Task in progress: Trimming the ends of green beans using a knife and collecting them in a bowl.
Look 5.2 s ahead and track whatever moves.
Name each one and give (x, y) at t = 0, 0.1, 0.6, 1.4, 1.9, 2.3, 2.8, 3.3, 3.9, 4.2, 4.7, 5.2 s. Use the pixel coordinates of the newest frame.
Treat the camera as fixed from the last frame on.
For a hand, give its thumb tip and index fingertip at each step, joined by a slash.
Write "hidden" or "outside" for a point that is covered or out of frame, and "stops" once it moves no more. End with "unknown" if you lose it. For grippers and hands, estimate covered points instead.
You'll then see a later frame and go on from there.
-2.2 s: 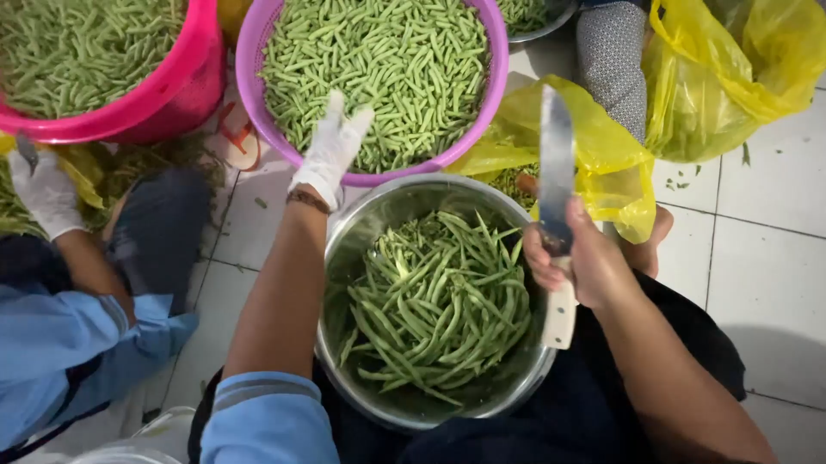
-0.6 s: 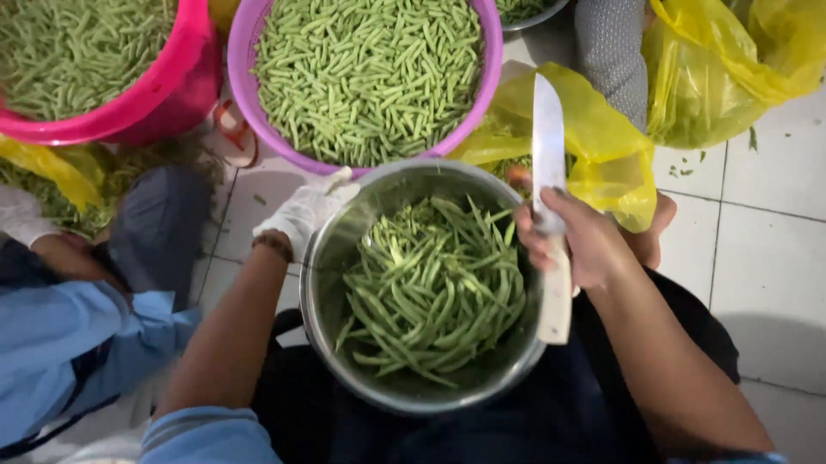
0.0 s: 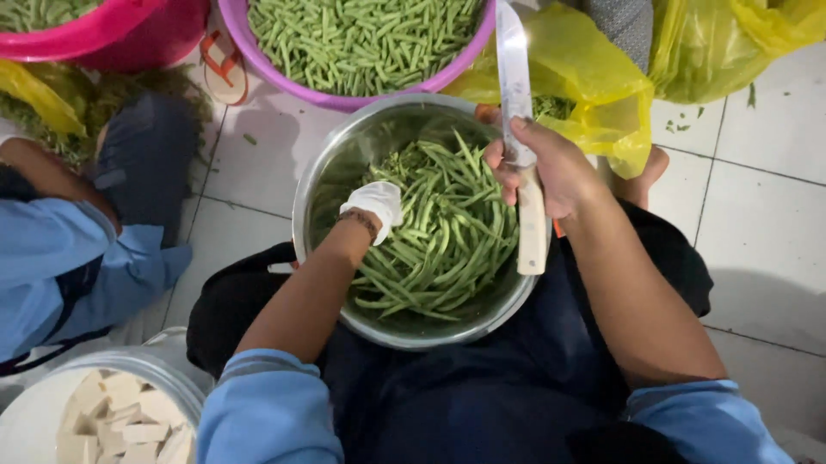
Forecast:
kitchen knife with cream handle: (520, 139) (515, 138) (453, 129) (420, 166) (423, 146) (443, 129) (420, 140) (436, 133) (407, 168) (431, 164) (426, 144) (457, 148)
green bean: hidden hidden (391, 164) (367, 233) (395, 220) (356, 149) (354, 155) (366, 159) (374, 225) (398, 174) (396, 175) (369, 129)
left hand: (365, 160)/(344, 118) (374, 166)/(356, 129) (368, 208)/(368, 176) (404, 184)/(406, 181) (419, 192)/(420, 179) (359, 143)/(345, 131) (357, 150)/(328, 150) (365, 158)/(344, 155) (407, 192)/(368, 119) (395, 181)/(405, 185) (403, 179)/(412, 181) (383, 138)/(400, 145)
right hand: (513, 119)/(484, 113) (510, 123)/(483, 116) (433, 144)/(439, 132) (410, 178)/(404, 137) (433, 129)/(417, 170) (450, 133)/(446, 99) (426, 152)/(421, 117) (455, 116)/(425, 161) (422, 163)/(394, 160) (428, 186)/(419, 119) (439, 121)/(410, 161) (474, 104)/(429, 136)

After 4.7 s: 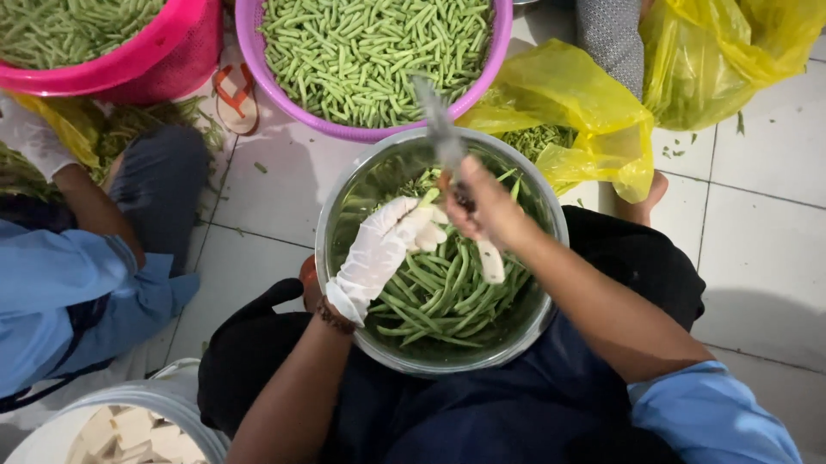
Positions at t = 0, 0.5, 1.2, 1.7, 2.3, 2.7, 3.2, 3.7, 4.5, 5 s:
kitchen knife with cream handle: (456, 174) (493, 178) (530, 158) (443, 201) (454, 180) (467, 198) (451, 189) (473, 177) (461, 206) (454, 224)
green bean: (426, 204) (396, 159) hidden hidden hidden hidden hidden hidden hidden hidden
green bean: hidden hidden (426, 216) (393, 253) (423, 240) (436, 213) (379, 169) (403, 181) (424, 194) (433, 151)
left hand: (433, 208)/(442, 209) (408, 167)/(426, 174) (430, 224)/(423, 216) (418, 219)/(431, 225) (440, 232)/(452, 213) (436, 211)/(438, 198) (377, 169)/(367, 162) (390, 185)/(380, 174) (439, 192)/(429, 194) (423, 190)/(430, 191)
right hand: (471, 152)/(438, 189) (512, 138)/(464, 167) (552, 136)/(502, 204) (447, 213)/(434, 171) (464, 154)/(450, 205) (483, 152)/(446, 205) (460, 201)/(456, 147) (491, 142)/(455, 200) (446, 181)/(442, 182) (451, 178)/(428, 219)

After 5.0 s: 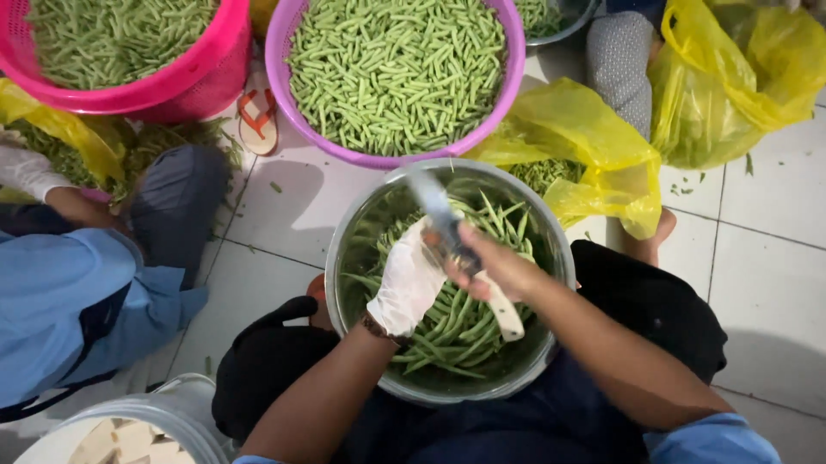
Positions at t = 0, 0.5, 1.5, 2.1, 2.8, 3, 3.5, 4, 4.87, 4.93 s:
kitchen knife with cream handle: (462, 251) (499, 212) (557, 198) (466, 230) (479, 206) (460, 208) (478, 220) (480, 214) (458, 208) (457, 207)
green bean: (443, 181) (455, 135) hidden hidden hidden hidden hidden hidden hidden hidden
green bean: hidden hidden hidden hidden (395, 200) (399, 206) (427, 221) (401, 178) (446, 233) (449, 234)
left hand: (433, 217)/(440, 219) (451, 105)/(451, 135) (474, 208)/(468, 209) (451, 240)/(454, 225) (382, 194)/(364, 198) (389, 198)/(378, 201) (410, 209)/(403, 204) (407, 197)/(429, 206) (443, 245)/(447, 237) (442, 246)/(445, 236)
right hand: (460, 207)/(437, 246) (520, 200)/(484, 224) (573, 170)/(527, 229) (460, 239)/(451, 199) (480, 217)/(466, 179) (469, 222)/(457, 192) (495, 183)/(452, 228) (499, 182)/(472, 244) (457, 224)/(447, 217) (467, 209)/(451, 221)

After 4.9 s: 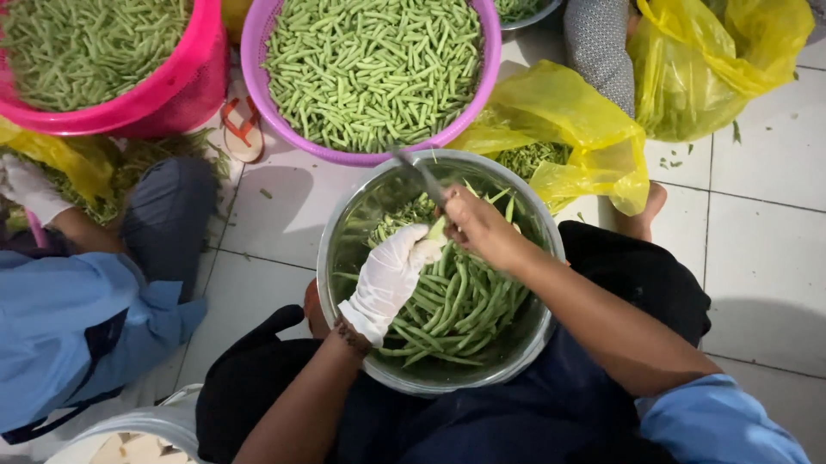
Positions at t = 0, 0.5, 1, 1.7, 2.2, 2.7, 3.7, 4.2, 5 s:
kitchen knife with cream handle: (443, 201) (449, 242) (537, 181) (488, 191) (477, 184) (462, 197) (448, 185) (428, 215) (450, 192)
green bean: hidden hidden hidden hidden hidden (405, 219) (404, 260) (404, 279) (410, 214)
left hand: (431, 240)/(434, 231) (420, 210)/(439, 210) (426, 157)/(419, 146) (420, 210)/(417, 196) (445, 222)/(440, 214) (381, 238)/(378, 227) (424, 229)/(424, 213) (422, 226)/(421, 218) (425, 217)/(418, 202)
right hand: (452, 202)/(438, 215) (447, 212)/(425, 227) (559, 163)/(509, 174) (496, 188)/(478, 177) (487, 190)/(471, 179) (457, 195)/(454, 186) (446, 201)/(431, 179) (427, 230)/(423, 191) (460, 169)/(431, 203)

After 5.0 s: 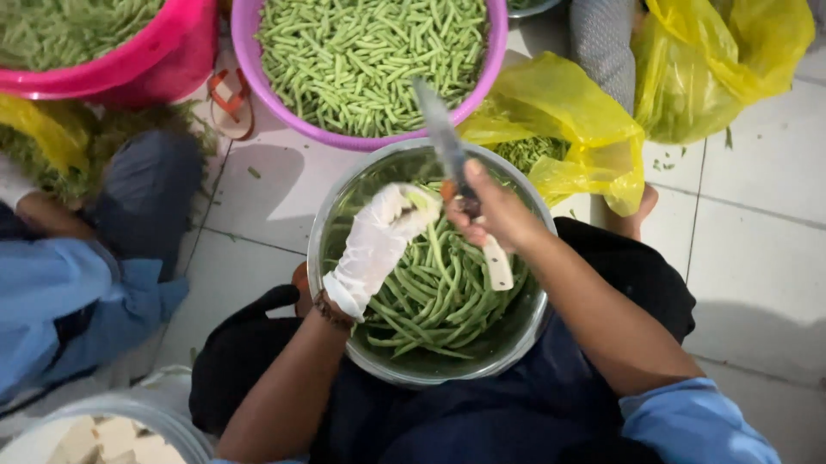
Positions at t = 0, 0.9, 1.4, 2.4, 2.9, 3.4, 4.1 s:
kitchen knife with cream handle: (461, 183) (456, 161) (465, 199) (447, 174) (456, 221) (571, 168) (531, 165)
green bean: (419, 204) (400, 199) (385, 179) (441, 211) hidden hidden hidden
left hand: (436, 208)/(429, 192) (412, 206)/(384, 201) (389, 174)/(377, 168) (447, 213)/(451, 204) (434, 193)/(424, 180) (412, 124)/(422, 148) (431, 213)/(430, 202)
right hand: (473, 159)/(440, 193) (477, 173)/(441, 180) (475, 191)/(451, 160) (468, 182)/(453, 201) (470, 152)/(448, 239) (597, 141)/(537, 142) (554, 139)/(501, 185)

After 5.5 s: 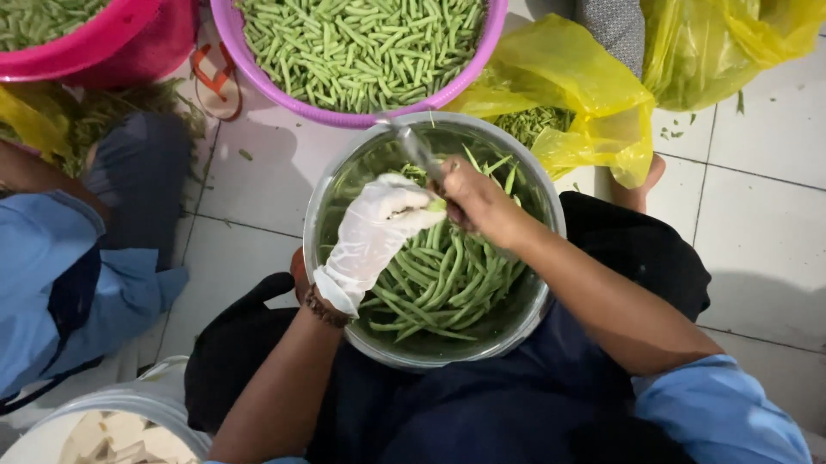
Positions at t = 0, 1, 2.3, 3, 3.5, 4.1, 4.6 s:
kitchen knife with cream handle: (441, 178) (454, 180) (444, 186) (447, 193) (444, 189) (437, 202) (433, 181)
green bean: (435, 205) (431, 197) (409, 192) (420, 202) (426, 205) (403, 227) hidden
left hand: (438, 216)/(427, 201) (437, 199)/(436, 191) (407, 180)/(415, 169) (423, 185)/(428, 174) (438, 204)/(443, 194) (412, 202)/(420, 197) (430, 211)/(431, 203)
right hand: (449, 179)/(433, 174) (461, 196)/(451, 149) (454, 192)/(434, 139) (436, 216)/(438, 150) (432, 207)/(438, 156) (448, 212)/(428, 168) (445, 187)/(434, 188)

